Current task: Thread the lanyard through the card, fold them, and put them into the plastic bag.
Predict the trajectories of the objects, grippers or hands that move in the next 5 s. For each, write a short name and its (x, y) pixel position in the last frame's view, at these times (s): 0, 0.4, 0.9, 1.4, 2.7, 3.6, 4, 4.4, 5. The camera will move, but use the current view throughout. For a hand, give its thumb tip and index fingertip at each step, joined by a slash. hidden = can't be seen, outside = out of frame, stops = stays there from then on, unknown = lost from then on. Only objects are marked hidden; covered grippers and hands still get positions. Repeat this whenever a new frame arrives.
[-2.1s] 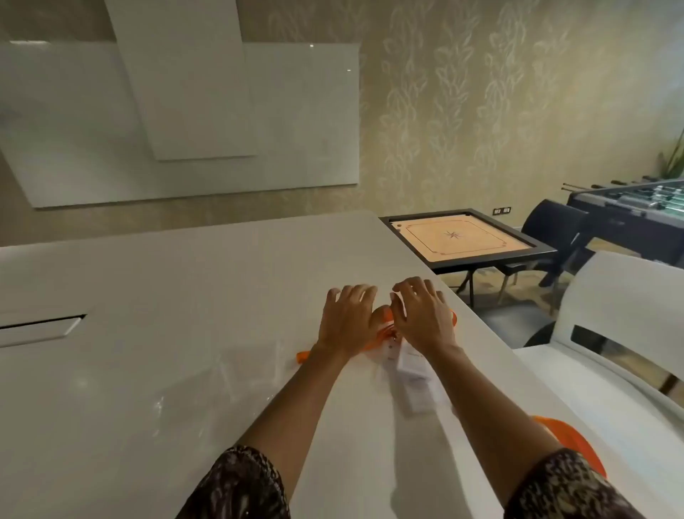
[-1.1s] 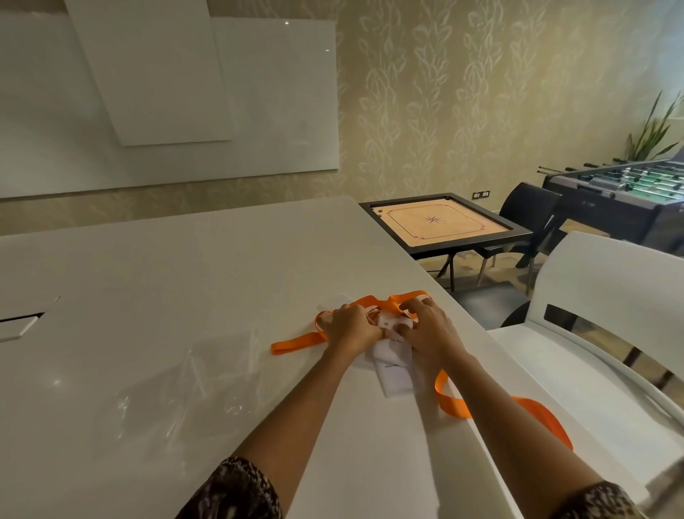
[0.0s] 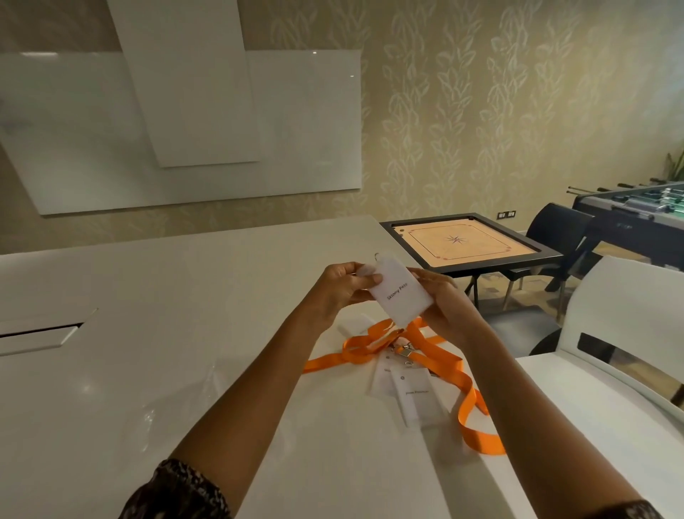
white name card with orange lanyard: (400, 291) (377, 279) (361, 233) (352, 197) (357, 277) (322, 237) (308, 257) (340, 278) (333, 246)
left hand: (380, 279)/(376, 276) (359, 270)/(354, 259) (344, 231)/(340, 227) (332, 198)/(326, 193) (332, 273)/(332, 264) (304, 245)/(294, 242) (292, 256)/(277, 253) (318, 274)/(311, 262) (311, 254)/(310, 247)
right hand: (413, 276)/(400, 271) (392, 304)/(380, 294) (374, 283)/(375, 274) (373, 250)/(368, 256) (371, 258)/(370, 266) (339, 281)/(335, 282) (345, 275)/(342, 262) (349, 228)/(354, 231) (347, 268)/(340, 267)

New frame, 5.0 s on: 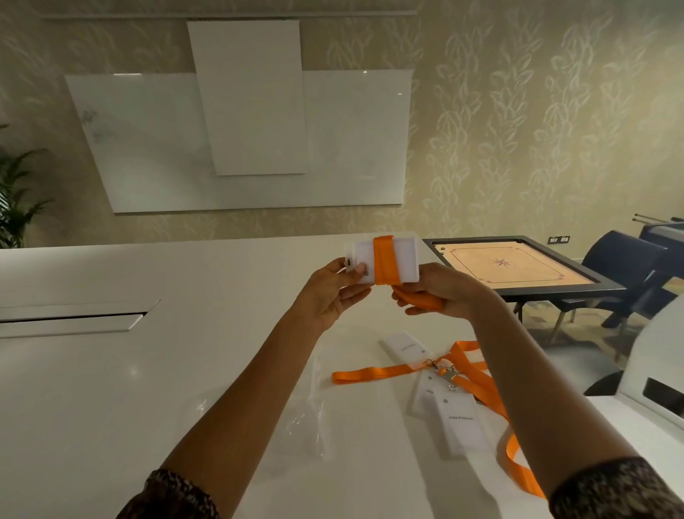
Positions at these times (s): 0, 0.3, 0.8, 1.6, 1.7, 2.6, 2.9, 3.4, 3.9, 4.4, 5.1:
white name card with orange lanyard: (386, 261) (369, 246) (351, 266) (352, 310) (344, 314) (315, 353) (332, 354) (337, 361) (318, 360) (270, 359) (257, 366)
clear plastic bag: (293, 422) (293, 422) (293, 422) (293, 422) (293, 422) (293, 422) (293, 422) (293, 422) (282, 418) (254, 383) (254, 405)
left hand: (364, 268)/(363, 261) (352, 258)/(346, 254) (339, 268)/(323, 264) (331, 300)/(325, 287) (326, 304)/(321, 291) (309, 328)/(310, 316) (279, 333)/(278, 328) (260, 382)/(239, 380) (270, 388)/(242, 388) (233, 386)/(226, 394) (237, 391)/(229, 392)
right hand: (398, 284)/(391, 282) (386, 273)/(370, 289) (360, 292)/(363, 282) (359, 287)/(364, 276) (354, 291)/(357, 285) (327, 348)/(325, 347) (345, 351)/(344, 350) (347, 358)/(349, 360) (328, 358)/(329, 361) (281, 359)/(279, 364) (265, 369)/(265, 380)

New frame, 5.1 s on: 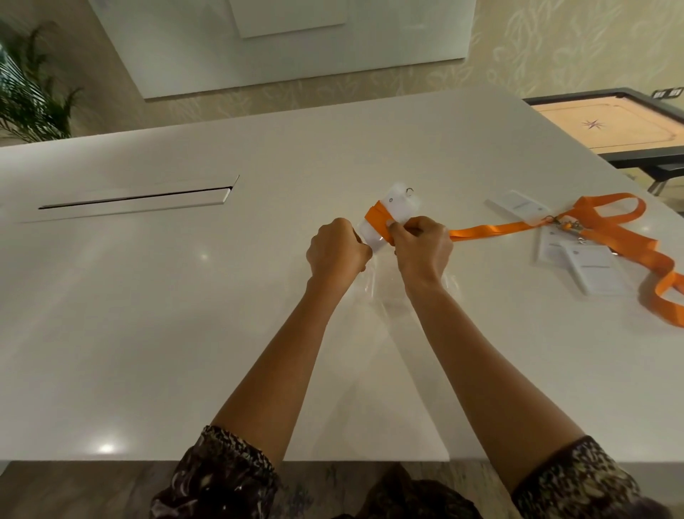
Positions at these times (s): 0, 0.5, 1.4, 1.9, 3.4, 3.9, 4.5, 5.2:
white name card with orange lanyard: (386, 218) (373, 224) (358, 233) (341, 219) (323, 216) (314, 226) (315, 234) (314, 255)
clear plastic bag: (363, 262) (358, 265) (348, 264) (335, 262) (310, 245) (314, 248) (312, 262) (310, 263)
left hand: (363, 244)/(354, 245) (346, 242)/(344, 248) (353, 235)/(350, 236) (330, 225)/(331, 234) (322, 235)/(329, 241) (319, 230)/(327, 231) (304, 235)/(308, 243) (304, 224)/(308, 224)
right hand: (394, 220)/(395, 231) (377, 232)/(380, 244) (364, 240)/(366, 243) (349, 221)/(360, 204) (327, 228)/(343, 217) (332, 218)/(328, 227) (332, 216)/(325, 193) (314, 232)/(315, 213)

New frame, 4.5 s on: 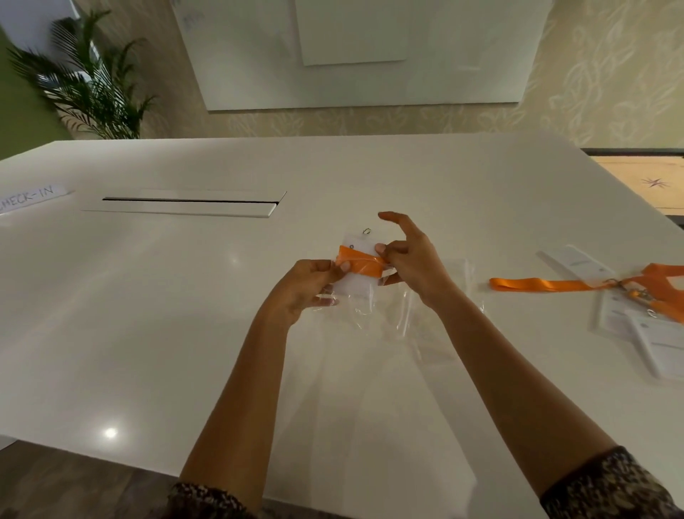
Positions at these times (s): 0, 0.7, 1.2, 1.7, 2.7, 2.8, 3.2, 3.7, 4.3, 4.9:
white name card with orange lanyard: (359, 264) (356, 285) (361, 287) (359, 294) (359, 287) (356, 284) (353, 286) (353, 294) (344, 294) (337, 288)
clear plastic bag: (354, 293) (353, 294) (358, 295) (356, 300) (358, 293) (355, 289) (351, 291) (351, 298) (341, 299) (337, 291)
left hand: (349, 264)/(351, 272) (350, 252)/(353, 252) (351, 255)/(358, 256) (353, 254)/(359, 251) (347, 244)/(349, 244) (345, 241)/(349, 243) (340, 241)/(345, 243) (347, 244)/(353, 249) (339, 244)/(342, 246) (318, 249)/(321, 249)
right hand: (379, 249)/(375, 225) (360, 263)/(363, 243) (360, 243)/(357, 238) (361, 254)/(357, 263) (372, 261)/(371, 257) (372, 264)/(374, 256) (371, 268)/(382, 262) (373, 270)/(386, 276) (368, 287)/(383, 275) (355, 258)/(355, 257)

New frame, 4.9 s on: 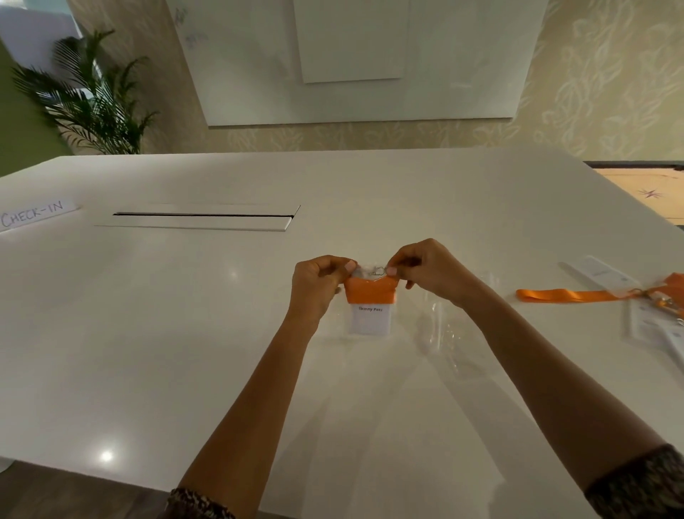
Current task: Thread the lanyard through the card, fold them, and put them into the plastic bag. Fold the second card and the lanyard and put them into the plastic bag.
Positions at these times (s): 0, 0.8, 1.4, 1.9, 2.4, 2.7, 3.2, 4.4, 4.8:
white name card with orange lanyard: (371, 302) (368, 277) (370, 274) (349, 274) (280, 273) (247, 270) (229, 267) (219, 261) (219, 261)
clear plastic bag: (371, 305) (368, 280) (372, 275) (350, 275) (276, 275) (240, 272) (220, 268) (210, 267) (210, 267)
left hand: (350, 262)/(353, 263) (345, 237)/(339, 245) (339, 234)/(341, 243) (311, 238)/(316, 244) (243, 238)/(244, 246) (212, 236)/(213, 244) (199, 235)/(197, 241) (260, 225)/(257, 231) (355, 242)/(347, 236)
right hand: (388, 271)/(387, 271) (390, 236)/(395, 247) (394, 227)/(392, 239) (365, 230)/(364, 242) (291, 235)/(294, 247) (257, 238)/(259, 249) (239, 238)/(240, 249) (293, 237)/(293, 242) (378, 245)/(380, 247)

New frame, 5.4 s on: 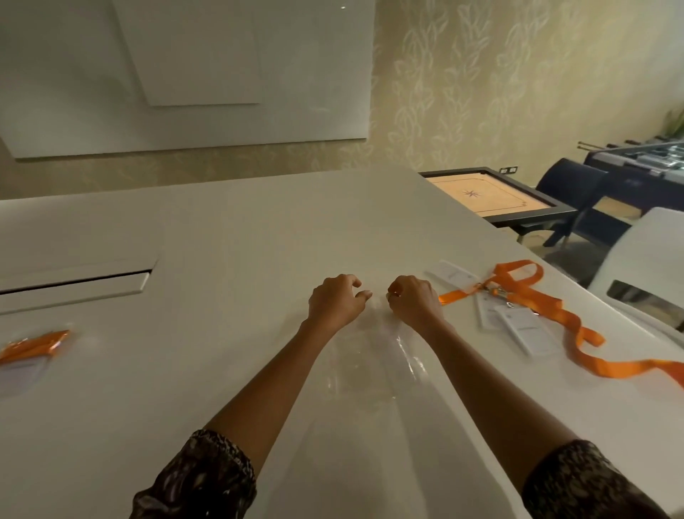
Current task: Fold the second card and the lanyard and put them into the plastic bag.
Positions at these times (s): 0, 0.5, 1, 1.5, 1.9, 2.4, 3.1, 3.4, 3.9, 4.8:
second white name card with orange lanyard: (456, 276) (457, 275) (444, 272) (442, 244) (435, 236) (406, 232) (414, 253) (428, 271) (435, 243) (422, 188)
left hand: (370, 290)/(356, 281) (407, 288)/(395, 279) (420, 274)/(415, 257) (444, 238)/(434, 235) (433, 230)/(428, 226) (403, 227)/(391, 232) (408, 253)/(391, 250) (420, 266)/(403, 251) (412, 244)/(417, 241) (410, 198)/(401, 199)
right hand: (394, 293)/(391, 291) (461, 284)/(472, 275) (454, 272)/(455, 264) (472, 233)/(462, 235) (462, 251)/(448, 247) (424, 284)/(419, 283) (454, 245)/(448, 238) (460, 228)/(462, 229) (468, 257)/(454, 250) (420, 244)/(410, 248)

